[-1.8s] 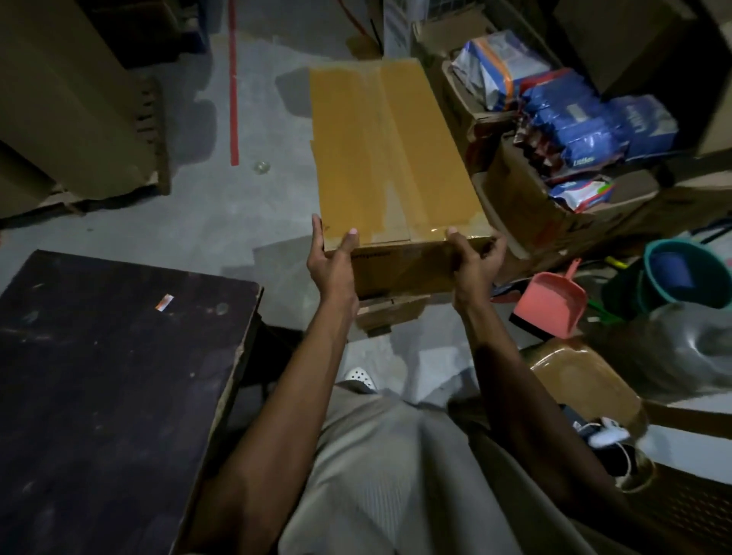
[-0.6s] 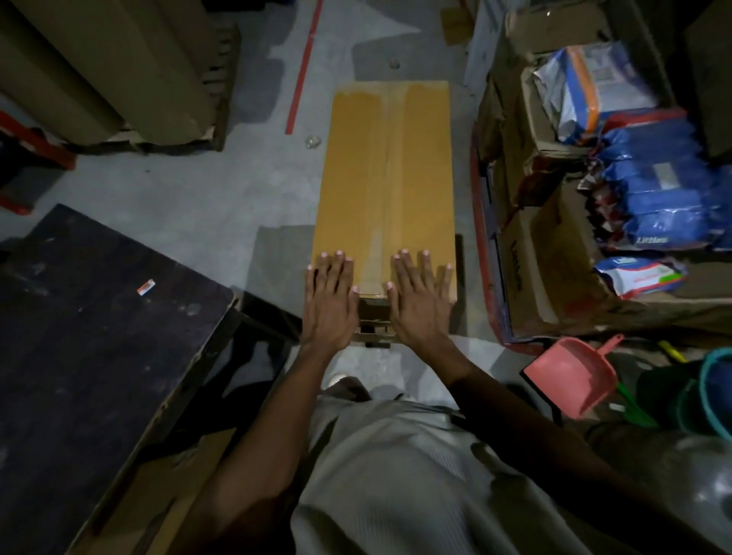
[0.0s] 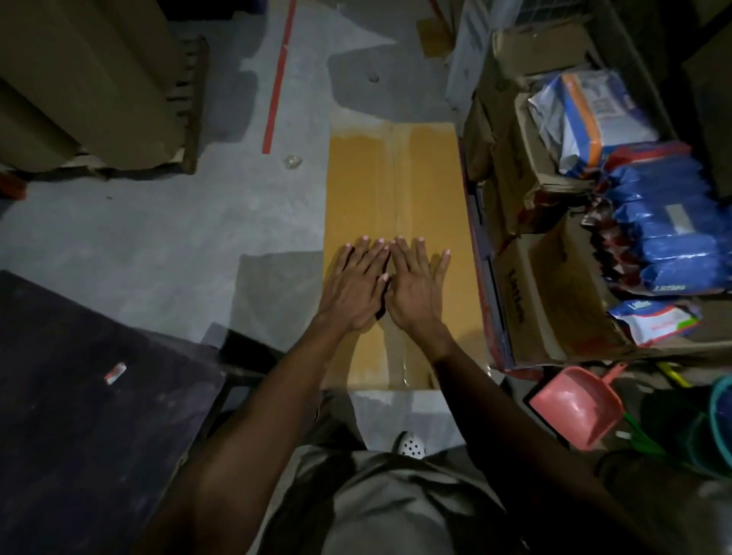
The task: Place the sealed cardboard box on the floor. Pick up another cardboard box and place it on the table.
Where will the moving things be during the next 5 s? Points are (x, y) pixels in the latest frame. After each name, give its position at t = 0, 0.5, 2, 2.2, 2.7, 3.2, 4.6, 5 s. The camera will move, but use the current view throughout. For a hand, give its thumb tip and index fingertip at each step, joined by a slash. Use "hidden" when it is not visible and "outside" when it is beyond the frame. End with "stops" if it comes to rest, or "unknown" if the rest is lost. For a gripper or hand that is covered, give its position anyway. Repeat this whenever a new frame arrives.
left hand: (384, 273)/(383, 246) (374, 156)/(377, 136) (220, 418)/(190, 402) outside outside outside outside outside
right hand: (392, 275)/(395, 247) (380, 159)/(386, 131) (240, 390)/(234, 363) outside/(144, 527) outside outside outside outside

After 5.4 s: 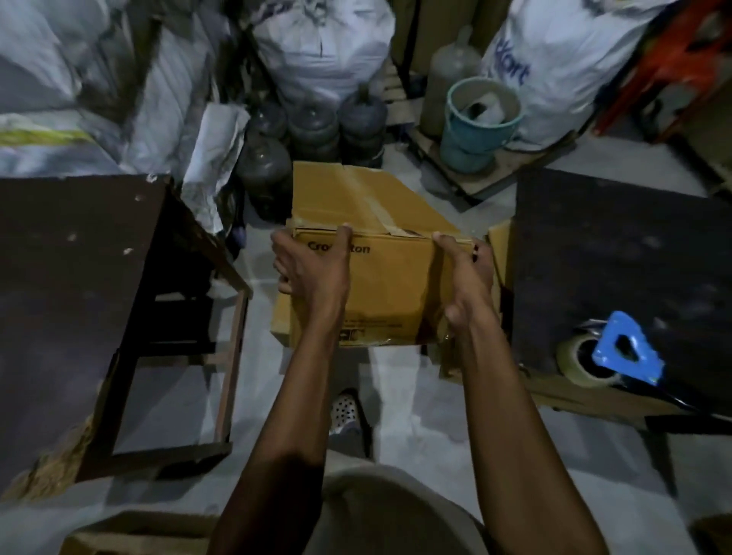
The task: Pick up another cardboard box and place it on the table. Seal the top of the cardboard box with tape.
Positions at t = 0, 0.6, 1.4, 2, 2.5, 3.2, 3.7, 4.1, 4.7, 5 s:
brown Crompton cardboard box: (377, 246) (683, 236) outside outside outside stops
blue tape dispenser with clear tape roll: (618, 357) (618, 357) (618, 357) (618, 357) (611, 355) (682, 315) outside outside outside outside
left hand: (345, 227)/(292, 229) outside outside outside (678, 424)/(665, 413) (625, 362)/(637, 373) (729, 312)/outside outside outside outside
right hand: (439, 231)/(465, 232) outside outside outside (680, 409)/(685, 379) (718, 370)/(730, 384) outside outside outside outside

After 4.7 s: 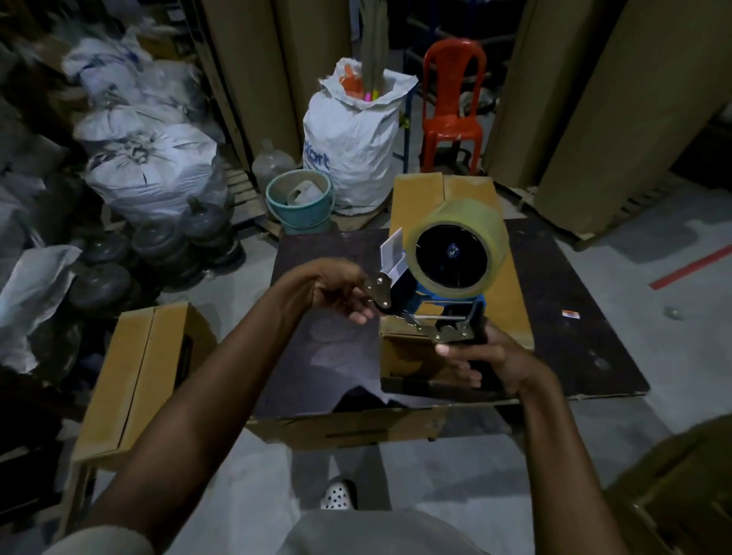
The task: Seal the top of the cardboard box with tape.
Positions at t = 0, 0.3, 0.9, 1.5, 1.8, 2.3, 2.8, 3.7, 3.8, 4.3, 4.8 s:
blue tape dispenser with clear tape roll: (440, 286) (496, 282) (522, 272) (517, 277) (497, 253) (468, 214) (461, 224) (464, 226) (464, 234) (464, 231) (461, 227)
left hand: (367, 296)/(378, 303) (419, 277)/(425, 284) (454, 239)/(461, 243) (441, 172)/(433, 172) (449, 156)/(447, 156) (447, 157)/(447, 155) (440, 178)/(443, 179) (446, 168)/(439, 183) (446, 168)/(439, 183) (435, 222)/(448, 213) (443, 193)/(453, 188)
right hand: (438, 353)/(448, 348) (498, 349)/(498, 341) (522, 318)/(531, 331) (501, 312)/(508, 311) (472, 280)/(480, 292) (448, 229)/(451, 228) (441, 235)/(449, 244) (444, 244)/(444, 248) (444, 251)/(442, 251) (443, 251)/(447, 257) (443, 246)/(446, 260)

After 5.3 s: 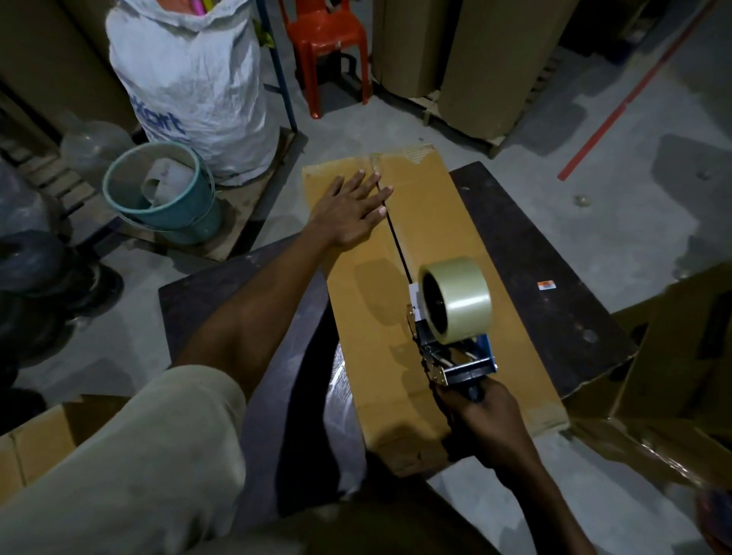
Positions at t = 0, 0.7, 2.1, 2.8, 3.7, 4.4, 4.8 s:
blue tape dispenser with clear tape roll: (452, 328) (455, 333) (527, 441) (494, 433) outside outside outside
left hand: (383, 207)/(389, 184) (404, 273)/(413, 256) (423, 341)/(441, 317) (427, 484)/(434, 374) (465, 493)/(470, 431) (455, 481)/(486, 432) (506, 474)/(485, 416)
right hand: (439, 393)/(453, 411) (443, 394)/(455, 410) (484, 489)/(514, 527) (480, 496)/(486, 509) outside outside outside

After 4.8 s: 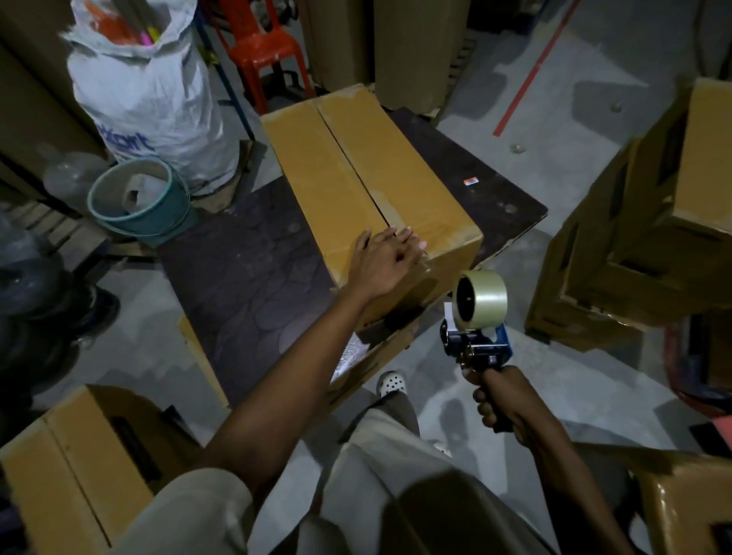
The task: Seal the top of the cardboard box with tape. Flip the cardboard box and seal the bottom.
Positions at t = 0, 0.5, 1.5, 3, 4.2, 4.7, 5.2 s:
blue tape dispenser with clear tape roll: (478, 326) (509, 295) (481, 211) stops
left hand: (424, 245)/(415, 234) (424, 277)/(417, 238) (404, 265)/(409, 252) (353, 175)/(355, 167) (306, 102)/(304, 114) (347, 205)/(334, 192) (361, 261)/(327, 262)
right hand: (468, 377)/(479, 385) (492, 339)/(497, 349) (504, 198)/(510, 194) (368, 193)/(359, 176) (313, 109)/(313, 94) (390, 196)/(386, 182) (423, 252)/(481, 235)

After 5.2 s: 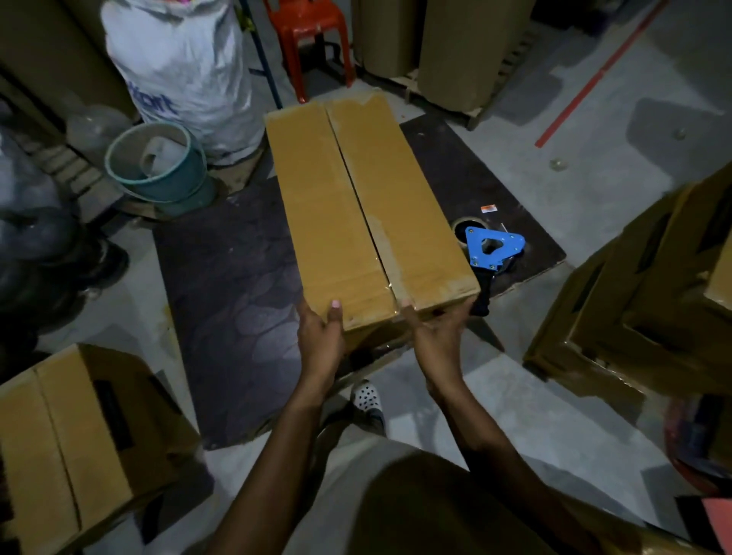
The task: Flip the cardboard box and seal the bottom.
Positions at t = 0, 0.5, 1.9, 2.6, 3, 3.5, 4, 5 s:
brown Crompton cardboard box: (366, 217) (289, 264) (282, 258) stops
blue tape dispenser with clear tape roll: (488, 248) (488, 248) (518, 188) (502, 214) (507, 239) (520, 274) (517, 303) (497, 267)
left hand: (338, 298)/(305, 289) (415, 327)/(416, 333) (441, 179)/(460, 214) (428, 229)/(441, 236) (434, 257)/(448, 251) (442, 298)/(454, 284) (418, 326)/(439, 332) (408, 243)/(415, 252)
right hand: (405, 302)/(475, 290) (423, 282)/(434, 276) (483, 219)/(476, 224) (471, 301)/(469, 293) (484, 334)/(482, 325) (499, 366)/(486, 346) (495, 393)/(489, 403) (478, 334)/(475, 351)

